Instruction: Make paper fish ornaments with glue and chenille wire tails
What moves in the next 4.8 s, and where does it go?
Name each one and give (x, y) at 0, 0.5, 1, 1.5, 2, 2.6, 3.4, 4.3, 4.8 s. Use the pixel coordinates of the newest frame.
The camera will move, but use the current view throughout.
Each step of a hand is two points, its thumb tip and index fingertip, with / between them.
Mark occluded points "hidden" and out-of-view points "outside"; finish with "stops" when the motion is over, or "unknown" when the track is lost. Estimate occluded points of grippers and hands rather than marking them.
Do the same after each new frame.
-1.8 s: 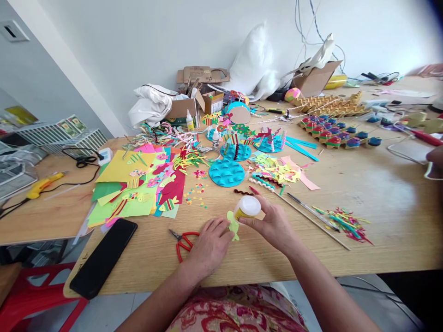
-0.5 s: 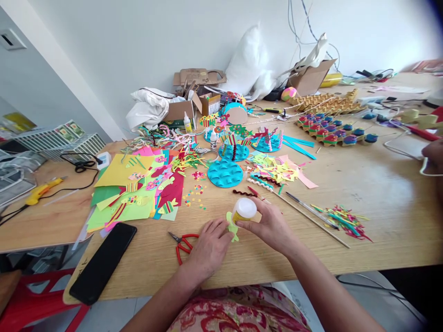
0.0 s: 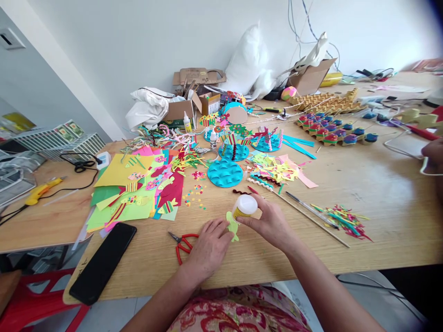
glue bottle with yellow label: (244, 207) (244, 211) (245, 207) (244, 209) (245, 206) (256, 204) (247, 207) (244, 206) (272, 199)
right hand: (236, 218)/(239, 206) (236, 219)/(240, 208) (236, 217)/(239, 205) (236, 219)/(240, 206) (236, 217)/(240, 206) (246, 214)/(249, 198) (239, 217)/(242, 207) (235, 218)/(237, 205) (271, 201)/(270, 194)

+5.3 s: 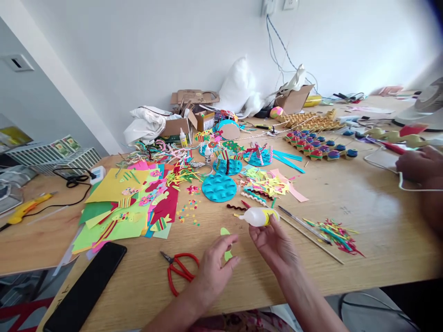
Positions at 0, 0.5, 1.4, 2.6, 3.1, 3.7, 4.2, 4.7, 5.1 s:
glue bottle with yellow label: (259, 217) (250, 230) (302, 192) stops
dark brown wavy strip: (237, 207) (237, 207) (237, 207) (237, 207) (247, 199) (254, 230) (250, 238) (247, 237) (238, 239)
left hand: (235, 257)/(239, 237) (257, 240)/(249, 219) (225, 232)/(232, 234) (203, 214)/(218, 210) unknown
right hand: (270, 213)/(265, 211) (264, 232)/(255, 221) (297, 193)/(299, 190) (243, 207)/(242, 210) (252, 200)/(250, 203) (263, 231)/(259, 233) (258, 237)/(255, 240) (248, 237)/(244, 236) (240, 237)/(239, 241)

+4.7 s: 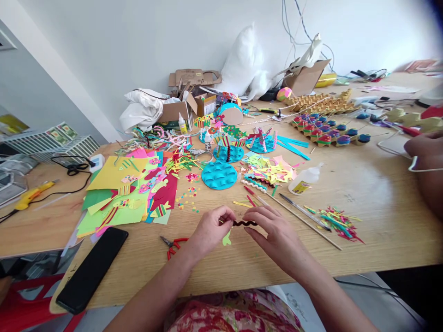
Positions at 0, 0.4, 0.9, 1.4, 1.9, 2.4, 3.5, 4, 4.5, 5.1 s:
dark brown wavy strip: (245, 223) (236, 225) (232, 226) stops
left hand: (232, 222)/(235, 222) (219, 220)/(226, 219) (211, 230)/(227, 226) (220, 233)/(229, 227) (221, 232)/(230, 228) (221, 231)/(229, 229) (219, 229)/(228, 230) (215, 227)/(229, 227) (213, 228)/(228, 228) (218, 228)/(229, 230)
right hand: (245, 224)/(242, 223) (238, 224)/(237, 227) (234, 224)/(231, 227) (232, 223)/(231, 228) (232, 223)/(231, 227) (233, 223)/(231, 228) (233, 230)/(230, 231) stops

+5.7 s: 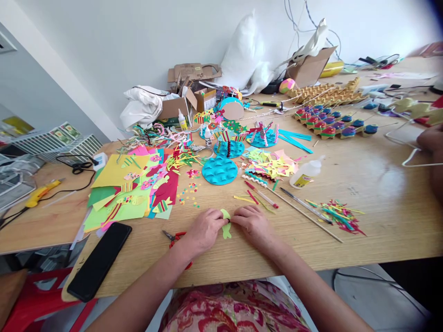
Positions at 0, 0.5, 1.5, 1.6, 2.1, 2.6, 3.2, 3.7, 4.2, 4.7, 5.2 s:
light green paper fish: (226, 223) (225, 224) (226, 223) (225, 223) (226, 224) (225, 225) (226, 225) (223, 219) (219, 215) stops
dark brown wavy strip: (229, 220) (229, 221) (230, 221) (229, 221) (230, 221) (230, 220) (232, 221) (231, 219) (233, 212) stops
left hand: (223, 224)/(230, 224) (218, 221)/(230, 222) (204, 225)/(215, 220) (204, 225)/(215, 220) (204, 223)/(215, 217) (216, 217)/(221, 215) (219, 216)/(224, 220) (225, 222)/(225, 210) (220, 216)/(220, 208) stops
right hand: (233, 221)/(229, 222) (234, 221)/(229, 223) (227, 208)/(223, 211) (227, 210)/(223, 212) (227, 209)/(223, 212) (229, 213)/(224, 214) (229, 213)/(225, 213) (227, 210)/(225, 209) (231, 215)/(229, 212) stops

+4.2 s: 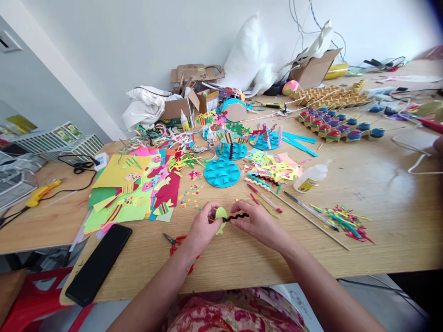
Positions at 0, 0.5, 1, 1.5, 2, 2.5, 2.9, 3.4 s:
light green paper fish: (221, 219) (222, 217) (221, 216) (220, 215) (220, 219) (215, 209) (208, 203) (200, 194)
dark brown wavy strip: (236, 217) (237, 217) (236, 215) (236, 214) (234, 217) (231, 213) (223, 211) (212, 203)
left hand: (222, 220)/(222, 212) (223, 219)/(221, 209) (222, 221)/(223, 209) (221, 221)/(223, 207) (211, 219)/(227, 207) (203, 212)/(206, 205) (219, 221)/(216, 211) (215, 207)/(213, 204)
right hand: (234, 220)/(232, 217) (233, 218)/(234, 222) (234, 218)/(233, 220) (232, 217)/(231, 221) (237, 218)/(238, 220) (235, 215)/(234, 218) (226, 214)/(229, 216) (216, 207)/(219, 210)

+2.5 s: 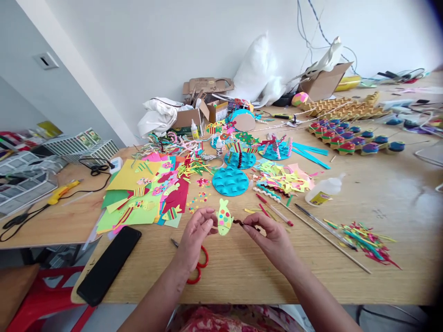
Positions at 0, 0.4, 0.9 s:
light green paper fish: (224, 218) (217, 211) (210, 202)
dark brown wavy strip: (240, 222) (232, 220) (221, 211)
left hand: (212, 220)/(215, 213) (228, 230)/(225, 219) (224, 215)/(222, 212)
right hand: (244, 225)/(243, 228) (235, 224)/(238, 225) (225, 216)/(228, 219)

